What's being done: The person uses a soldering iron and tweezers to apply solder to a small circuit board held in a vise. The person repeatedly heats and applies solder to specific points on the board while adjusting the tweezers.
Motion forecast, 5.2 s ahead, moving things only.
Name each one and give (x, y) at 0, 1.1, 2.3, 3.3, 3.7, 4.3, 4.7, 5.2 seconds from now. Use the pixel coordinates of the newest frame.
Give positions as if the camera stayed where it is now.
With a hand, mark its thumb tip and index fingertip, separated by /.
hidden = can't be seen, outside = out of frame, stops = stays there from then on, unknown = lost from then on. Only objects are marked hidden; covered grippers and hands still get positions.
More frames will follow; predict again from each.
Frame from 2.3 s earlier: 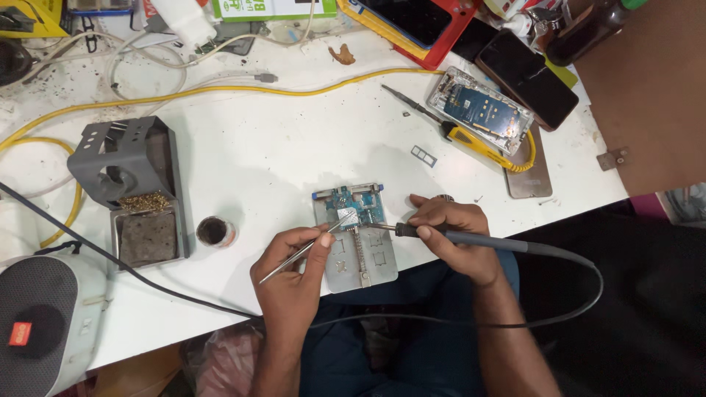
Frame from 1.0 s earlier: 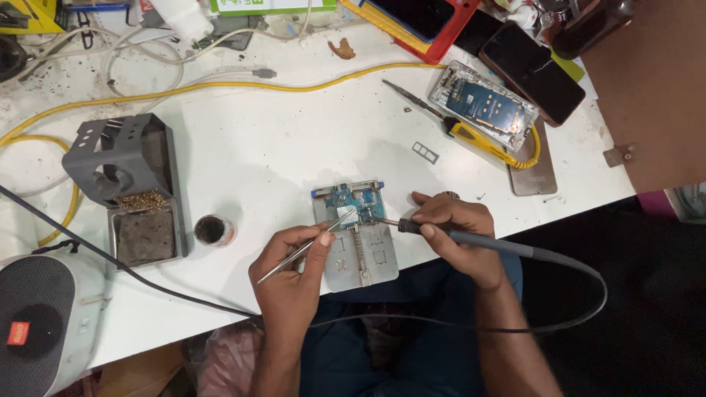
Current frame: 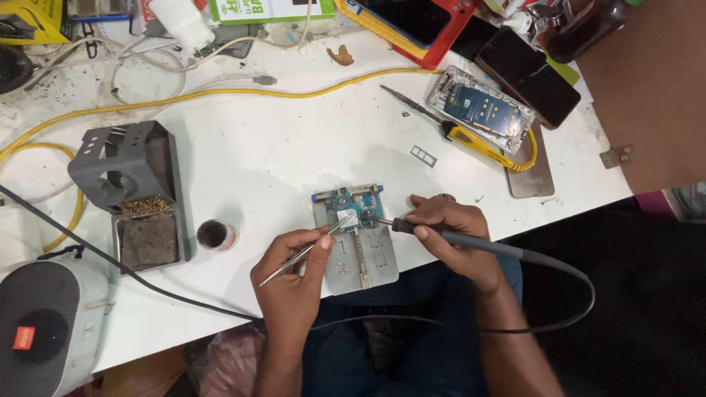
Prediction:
right hand: (416, 228)/(413, 225) (413, 228)/(413, 226) (414, 229)/(414, 226) (414, 231)/(415, 234) (412, 232)/(412, 232) (412, 230)/(411, 231) (413, 232)/(411, 232) (414, 240)/(416, 241)

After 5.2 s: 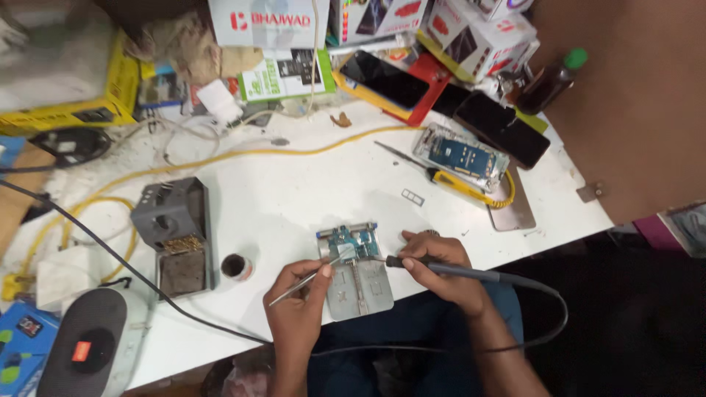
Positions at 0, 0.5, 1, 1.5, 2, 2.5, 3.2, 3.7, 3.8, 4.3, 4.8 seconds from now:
grey soldering iron: (439, 268) (467, 247) (470, 257) (461, 255) (450, 257) (446, 279) (447, 276) (441, 278) (439, 278) (443, 280) (435, 282)
left hand: (328, 269)/(322, 263) (319, 271)/(317, 268) (314, 270)/(316, 266) (315, 277)/(312, 271) (315, 277)/(310, 270) (320, 275)/(314, 270) (325, 273)/(321, 266) stops
right hand: (403, 261)/(406, 262) (442, 231)/(432, 225) (433, 244)/(424, 230) (427, 251)/(425, 231) (423, 256)/(422, 240) (408, 272)/(412, 265) (406, 265)/(410, 258) (404, 270)/(403, 260) (404, 272)/(404, 262) stops

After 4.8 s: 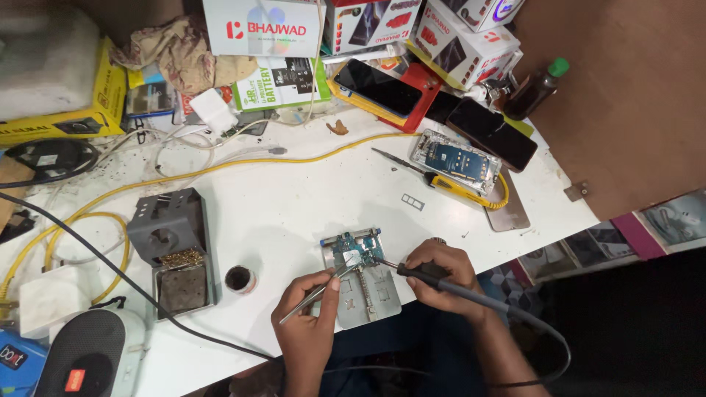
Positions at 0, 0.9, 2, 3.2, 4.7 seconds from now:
grey soldering iron: (447, 287) (448, 277) (445, 275) (449, 279) (464, 277)
right hand: (410, 281)/(413, 270) (409, 271)/(410, 262) (408, 270)/(410, 262) (411, 272)/(413, 264) (422, 270)/(422, 267)

